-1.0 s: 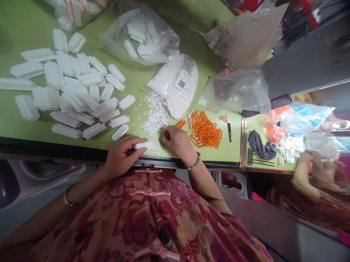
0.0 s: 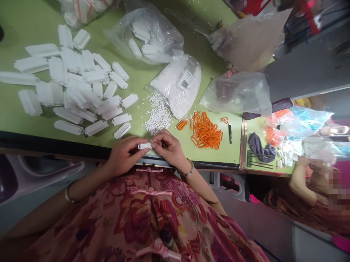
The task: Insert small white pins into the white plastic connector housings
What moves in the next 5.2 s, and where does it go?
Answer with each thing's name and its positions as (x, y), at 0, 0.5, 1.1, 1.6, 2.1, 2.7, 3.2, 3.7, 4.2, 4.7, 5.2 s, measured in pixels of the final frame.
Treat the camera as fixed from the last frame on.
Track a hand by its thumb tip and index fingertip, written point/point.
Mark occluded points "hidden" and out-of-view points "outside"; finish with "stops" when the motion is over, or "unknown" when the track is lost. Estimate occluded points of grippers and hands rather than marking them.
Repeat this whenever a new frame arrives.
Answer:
right hand: (149, 144)/(150, 146) (149, 145)/(149, 147) (147, 150)/(147, 146) (164, 132)/(162, 133) (155, 139)/(155, 141) (148, 146)/(149, 147) (145, 151)/(148, 148) (159, 136)/(155, 137) (159, 136)/(159, 140) (148, 144)/(147, 146) (148, 146)/(149, 148)

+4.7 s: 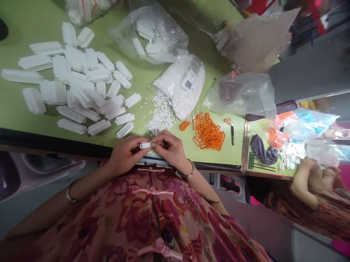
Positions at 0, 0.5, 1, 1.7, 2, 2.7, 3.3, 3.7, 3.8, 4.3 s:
white plastic connector housing: (145, 146) (146, 147) (142, 148) (140, 148) (141, 150) (143, 148) (142, 148) (139, 149) (138, 149) (145, 151)
left hand: (148, 147)/(148, 145) (148, 149)/(148, 147) (144, 151)/(145, 148) (142, 149)/(142, 146) (142, 150)/(144, 149) (142, 151)/(143, 147) (142, 150)/(142, 148) (142, 151)/(139, 151) (141, 150)/(139, 150) (143, 152)/(145, 149)
right hand: (150, 144)/(149, 146) (150, 146)/(151, 148) (153, 138)/(152, 139) (144, 147)/(144, 149) (146, 148)/(146, 151) (147, 132)/(149, 136) (144, 137)/(145, 140) (137, 146)/(139, 148) (138, 147)/(139, 148) (154, 145)/(153, 142)

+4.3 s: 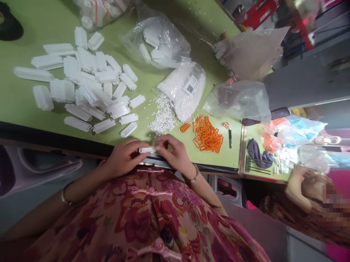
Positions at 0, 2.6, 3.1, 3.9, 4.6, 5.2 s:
white plastic connector housing: (147, 150) (144, 141) (148, 143) (147, 143) (147, 144) (141, 140)
left hand: (146, 151)/(147, 149) (147, 145)/(146, 140) (147, 147)/(149, 142) (147, 146)/(149, 143) (146, 147)/(148, 143) (140, 144)/(139, 139)
right hand: (157, 144)/(156, 142) (146, 143)/(146, 143) (152, 143)/(150, 146) (151, 144)/(149, 147) (148, 145)/(149, 144) (160, 138)/(158, 138)

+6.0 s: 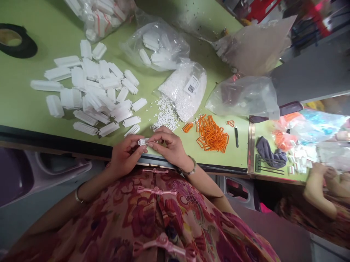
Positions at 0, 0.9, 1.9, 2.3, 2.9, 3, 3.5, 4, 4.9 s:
left hand: (145, 147)/(144, 141) (146, 149)/(147, 146) (143, 143)/(138, 137) (145, 147)/(143, 141) (143, 146)/(142, 141) (142, 146)/(142, 141) (145, 148)/(147, 144) (143, 140)/(139, 133) (144, 144)/(144, 138)
right hand: (147, 144)/(147, 144) (148, 146)/(148, 143) (152, 137)/(152, 140) (150, 142)/(149, 144) (145, 143)/(146, 143) (146, 143)/(148, 144) (147, 146)/(150, 147) (174, 143)/(173, 144) (157, 137)/(158, 139)

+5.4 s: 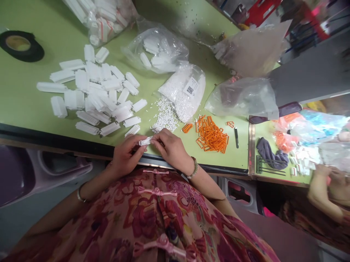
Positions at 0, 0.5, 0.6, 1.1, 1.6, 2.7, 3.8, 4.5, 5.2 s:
right hand: (151, 141)/(151, 144) (151, 141)/(152, 144) (150, 141)/(152, 142) (149, 143)/(150, 146) (169, 139)/(168, 140) (154, 144)/(154, 146) (152, 144)/(156, 148) (164, 140)/(162, 141) (167, 139)/(166, 142)

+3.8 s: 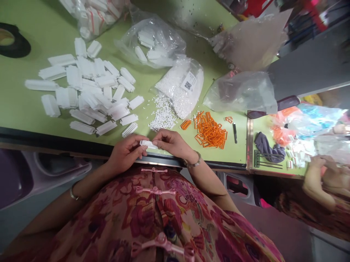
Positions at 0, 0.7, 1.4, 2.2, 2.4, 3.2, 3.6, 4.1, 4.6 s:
white plastic connector housing: (148, 144) (144, 138) (145, 140) (145, 142) (145, 142) (142, 138) (144, 138) (145, 140) (145, 142)
left hand: (147, 147)/(147, 142) (143, 140)/(142, 137) (143, 144)/(144, 138) (145, 146)/(145, 141) (145, 146)/(145, 141) (139, 141)/(140, 136) (142, 141)/(141, 137) (144, 145)/(144, 139) (144, 147)/(145, 141)
right hand: (150, 142)/(155, 146) (162, 137)/(160, 138) (166, 136)/(164, 139) (150, 142)/(153, 143) (150, 142)/(153, 143) (169, 132)/(168, 133) (161, 136)/(160, 138) (154, 140)/(157, 140) (151, 143)/(154, 142)

